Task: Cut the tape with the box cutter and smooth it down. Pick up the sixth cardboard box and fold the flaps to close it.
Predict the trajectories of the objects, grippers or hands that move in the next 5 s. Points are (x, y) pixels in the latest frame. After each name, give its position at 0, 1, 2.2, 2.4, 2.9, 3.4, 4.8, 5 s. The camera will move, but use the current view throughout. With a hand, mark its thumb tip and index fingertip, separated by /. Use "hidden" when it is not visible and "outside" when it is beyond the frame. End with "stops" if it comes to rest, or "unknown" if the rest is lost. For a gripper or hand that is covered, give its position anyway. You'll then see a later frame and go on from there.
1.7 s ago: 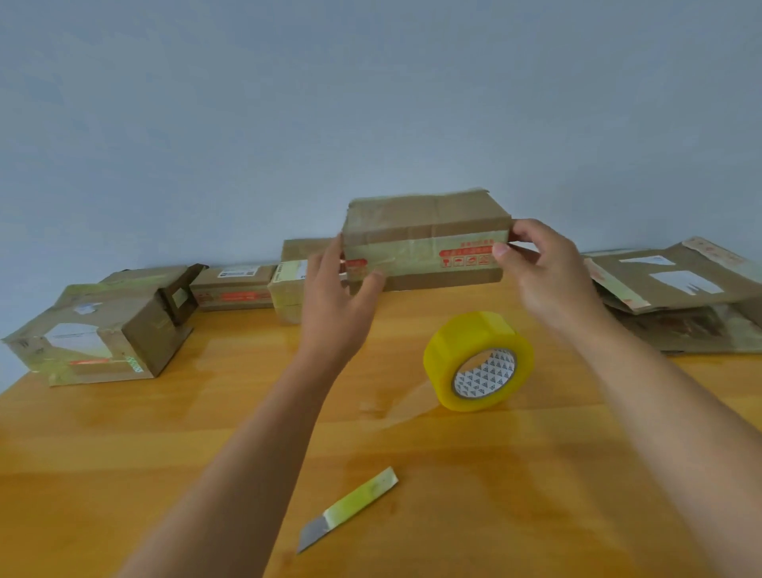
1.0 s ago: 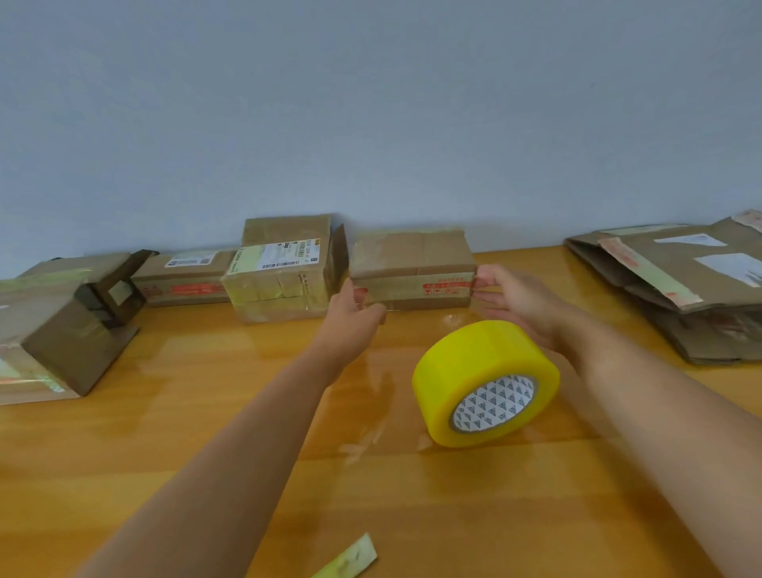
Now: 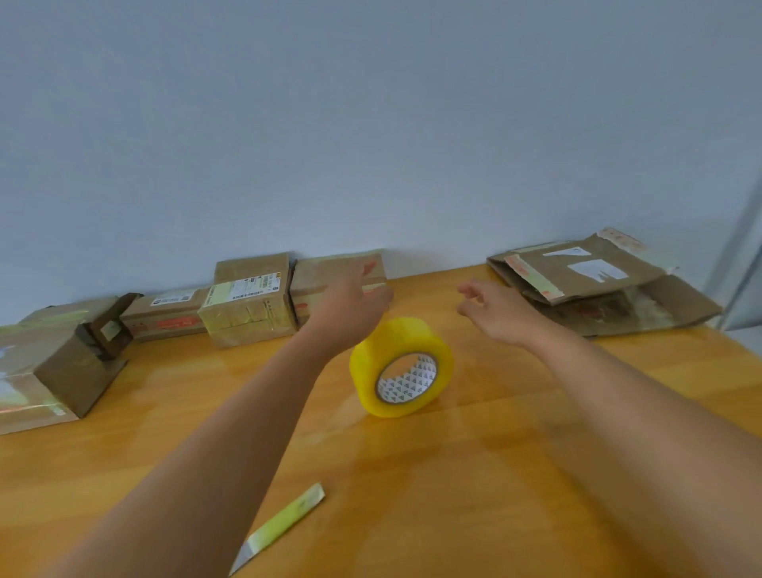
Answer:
cardboard box with torn white labels: (577, 267) (580, 267) (450, 214) (375, 237) (213, 317) (97, 381) (115, 429) (121, 426)
left hand: (388, 284)/(372, 258) (491, 305)/(482, 276) (355, 268)/(326, 239) (262, 279)/(210, 277) (81, 404)/(37, 376) outside outside/(26, 474) outside/(36, 468)
right hand: (457, 303)/(455, 286) (553, 297)/(571, 273) (520, 308)/(529, 269) (474, 349)/(466, 305) (320, 422)/(323, 352) (192, 438)/(189, 381) (165, 437)/(186, 447) (175, 439)/(191, 415)

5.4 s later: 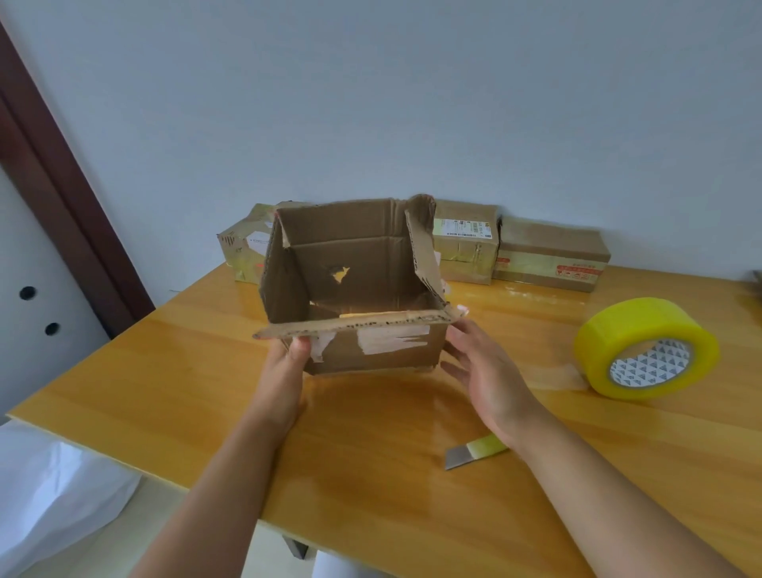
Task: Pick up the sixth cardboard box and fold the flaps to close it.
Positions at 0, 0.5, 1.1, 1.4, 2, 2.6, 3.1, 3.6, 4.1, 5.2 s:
cardboard box with torn white labels: (360, 298) (372, 305) (385, 301) (391, 299) (393, 299) (389, 304) (389, 324) (392, 325) stops
left hand: (307, 328)/(315, 320) (297, 291)/(285, 249) (324, 246)/(337, 274) (306, 216)/(319, 264) (331, 261)/(336, 240) (335, 265)/(328, 235) (333, 283)/(328, 246) (338, 291)/(337, 254) (345, 292)/(334, 243) (341, 292)/(361, 282)
right hand: (442, 326)/(427, 311) (427, 308)/(454, 249) (451, 240)/(419, 277) (448, 233)/(446, 222) (443, 246)/(441, 223) (436, 257)/(434, 235) (435, 276)/(437, 253) (427, 280)/(445, 248) (428, 287)/(440, 238) (443, 285)/(420, 277)

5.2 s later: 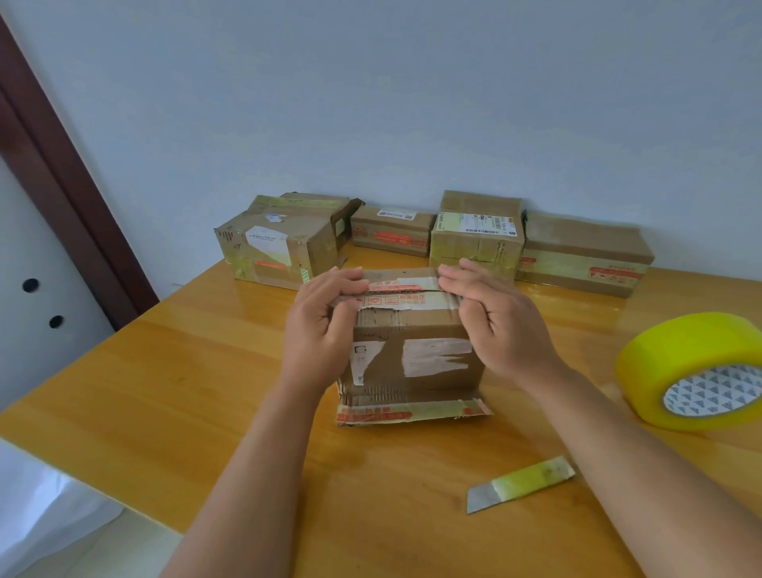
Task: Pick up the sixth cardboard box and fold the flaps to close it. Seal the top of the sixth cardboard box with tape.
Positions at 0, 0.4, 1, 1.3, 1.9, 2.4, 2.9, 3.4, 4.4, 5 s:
cardboard box with torn white labels: (407, 342) (408, 342) (414, 340) (411, 340) (429, 342) (440, 344) (439, 345) (438, 344) (430, 351) (435, 350)
yellow tape roll: (699, 372) (699, 372) (699, 372) (699, 372) (699, 372) (684, 379) (664, 367) (658, 268) (453, 234) (459, 236)
left hand: (347, 299)/(370, 287) (347, 297)/(371, 290) (403, 307)/(384, 289) (415, 311)/(380, 272) (422, 306)/(399, 276) (422, 293)/(412, 282) (422, 295)/(411, 275) (409, 292)/(412, 274) (350, 252)/(401, 287) (350, 256)/(395, 278)
right hand: (466, 292)/(438, 281) (451, 296)/(415, 279) (424, 309)/(436, 281) (429, 316)/(462, 282) (620, 321)/(635, 285) (657, 337)/(692, 322) (661, 327)/(690, 342) (696, 173)/(701, 184) (495, 167)/(496, 214) (466, 207)/(495, 174)

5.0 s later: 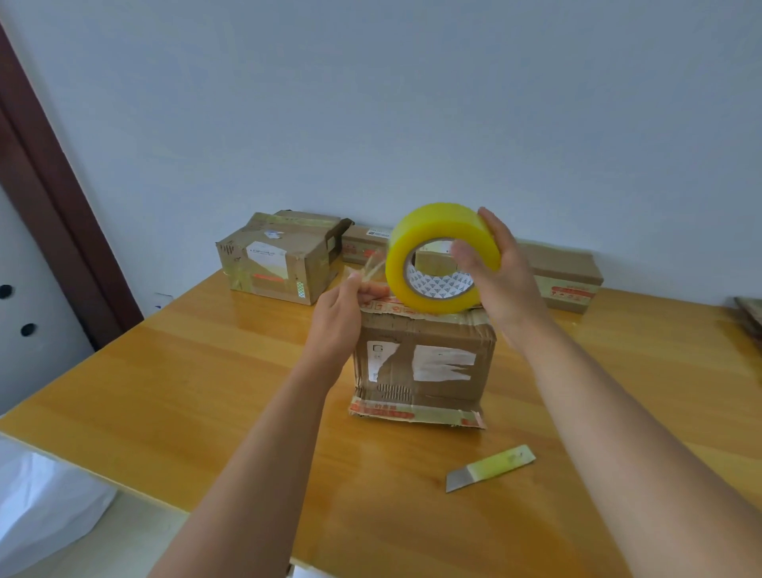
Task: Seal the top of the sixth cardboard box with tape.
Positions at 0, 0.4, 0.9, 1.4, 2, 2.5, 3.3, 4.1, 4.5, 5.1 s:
yellow tape roll: (442, 259) (432, 259) (423, 263) (421, 265) (420, 264) (440, 261) (445, 260) (450, 259) (449, 259) (444, 259)
left hand: (349, 273)/(388, 293) (337, 275)/(377, 289) (328, 290)/(348, 296) (348, 294)/(349, 297) (332, 280)/(341, 281) (342, 287)/(346, 286) (345, 294)/(346, 294) (356, 308)/(361, 306) (370, 285)/(371, 326) (414, 314)/(369, 273)
right hand: (449, 238)/(472, 209) (446, 271)/(469, 231) (439, 274)/(473, 232) (433, 283)/(452, 269) (422, 292)/(454, 260) (457, 273)/(472, 257) (455, 280)/(462, 271) (458, 283)/(468, 285) (456, 281)/(466, 270) (443, 278)/(462, 266)

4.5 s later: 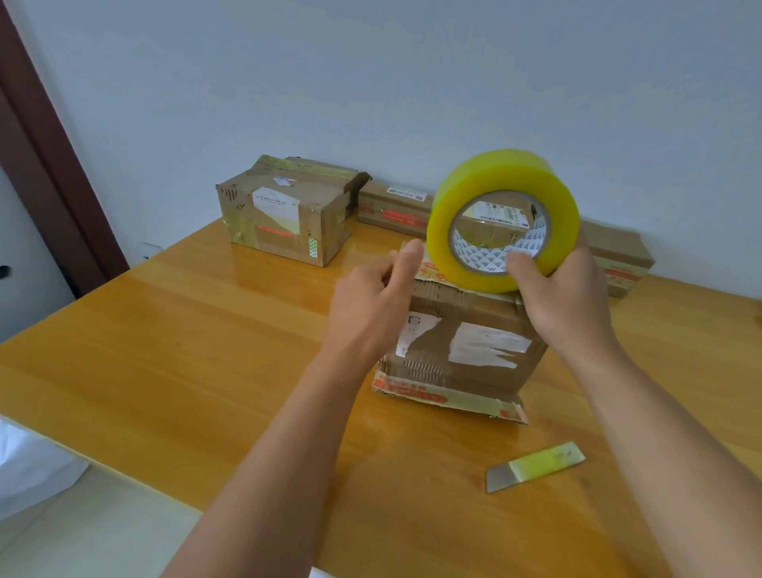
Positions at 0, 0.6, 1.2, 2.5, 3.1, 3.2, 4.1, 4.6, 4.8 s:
yellow tape roll: (504, 222) (501, 220) (545, 227) (531, 230) (526, 229) (528, 231) (549, 231) (618, 270) (616, 275)
left hand: (412, 245)/(407, 295) (465, 284)/(407, 231) (458, 280)/(424, 241) (464, 280)/(449, 265) (487, 290)/(460, 260) (485, 288)/(461, 261) (503, 299)/(474, 282) (521, 302)/(492, 261) (518, 304)/(491, 262)
right hand: (511, 249)/(522, 236) (500, 243)/(520, 231) (533, 257)/(537, 246) (524, 257)/(542, 237) (520, 258)/(538, 238) (533, 256)/(548, 245) (542, 255)/(570, 234) (621, 281)/(639, 262) (596, 293)/(612, 274)

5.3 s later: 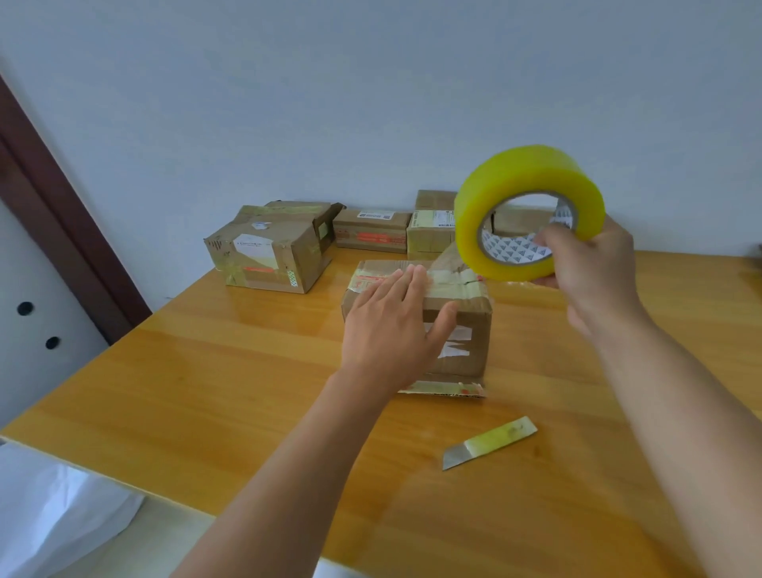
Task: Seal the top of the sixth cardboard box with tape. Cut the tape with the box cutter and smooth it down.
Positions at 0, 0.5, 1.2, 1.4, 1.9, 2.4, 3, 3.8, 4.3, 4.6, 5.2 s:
cardboard box with torn white labels: (419, 328) (420, 328) (420, 328) (420, 330) (421, 333) (399, 328) (366, 326) (336, 324) (302, 323) (282, 323) (281, 325)
yellow tape roll: (529, 214) (540, 236) (543, 250) (547, 253) (553, 277) (538, 299) (503, 311) (491, 318) (497, 318) stops
left hand: (450, 301)/(419, 261) (451, 301)/(434, 268) (465, 303)/(461, 281) (487, 301)/(464, 276) (502, 306)/(477, 268) (474, 301)/(456, 263) (439, 300)/(433, 267) (397, 295)/(404, 278) (355, 288)/(366, 275) (337, 287)/(347, 269) (344, 300)/(348, 271)
right hand: (537, 231)/(538, 227) (547, 254)/(545, 245) (549, 265)/(549, 256) (552, 269)/(552, 256) (542, 298)/(541, 291) (539, 316)/(536, 315) (505, 325)/(523, 316) (499, 332)/(520, 314) (512, 325)/(537, 306) (513, 324)/(541, 302) (522, 342)/(550, 338)

